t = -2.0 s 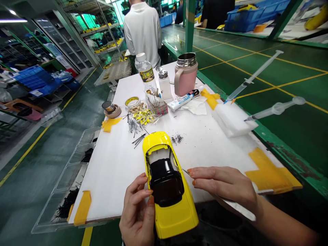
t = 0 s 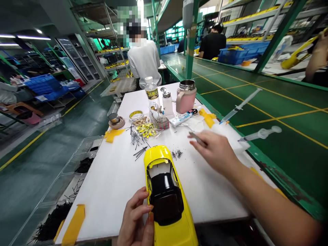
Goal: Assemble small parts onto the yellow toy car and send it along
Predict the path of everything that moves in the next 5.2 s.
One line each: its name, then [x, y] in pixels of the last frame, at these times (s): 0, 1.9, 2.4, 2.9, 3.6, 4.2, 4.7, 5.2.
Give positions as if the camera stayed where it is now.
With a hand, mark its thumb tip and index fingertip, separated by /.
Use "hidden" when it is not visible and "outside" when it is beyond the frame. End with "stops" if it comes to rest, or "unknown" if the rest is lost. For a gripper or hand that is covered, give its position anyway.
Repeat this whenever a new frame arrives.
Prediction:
metal tweezers: [198, 139] [163, 92] [162, 91] [245, 79] [199, 205] [198, 207] [197, 208] [197, 210]
white tissue: [195, 124] hidden hidden [211, 133] [203, 188] stops
right hand: [192, 141]/[188, 140] [164, 95]/[168, 96] [164, 92]/[166, 95] [208, 99]/[196, 93] [196, 200]/[180, 193] [201, 203]/[181, 190] [202, 203]/[182, 190] [200, 201]/[182, 189]

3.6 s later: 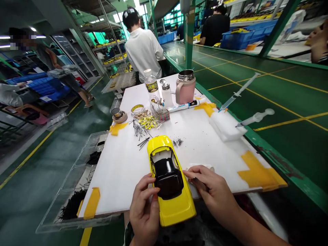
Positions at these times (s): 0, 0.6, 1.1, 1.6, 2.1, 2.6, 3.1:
metal tweezers: [197, 182] [197, 183] [196, 185] [196, 186] [224, 152] [182, 88] [187, 130]
white tissue: [202, 170] [202, 168] [201, 168] [202, 169] [201, 169] [180, 109] [180, 112]
left hand: [154, 195]/[158, 192] [154, 195]/[158, 192] [154, 195]/[159, 192] [155, 194]/[152, 185] [153, 196]/[152, 186] [152, 197]/[152, 188] [151, 197]/[150, 189]
right hand: [196, 179]/[180, 174] [200, 181]/[181, 171] [201, 182]/[182, 170] [199, 180]/[182, 169] [205, 151]/[197, 154] [175, 95]/[175, 94] [181, 134]/[186, 144]

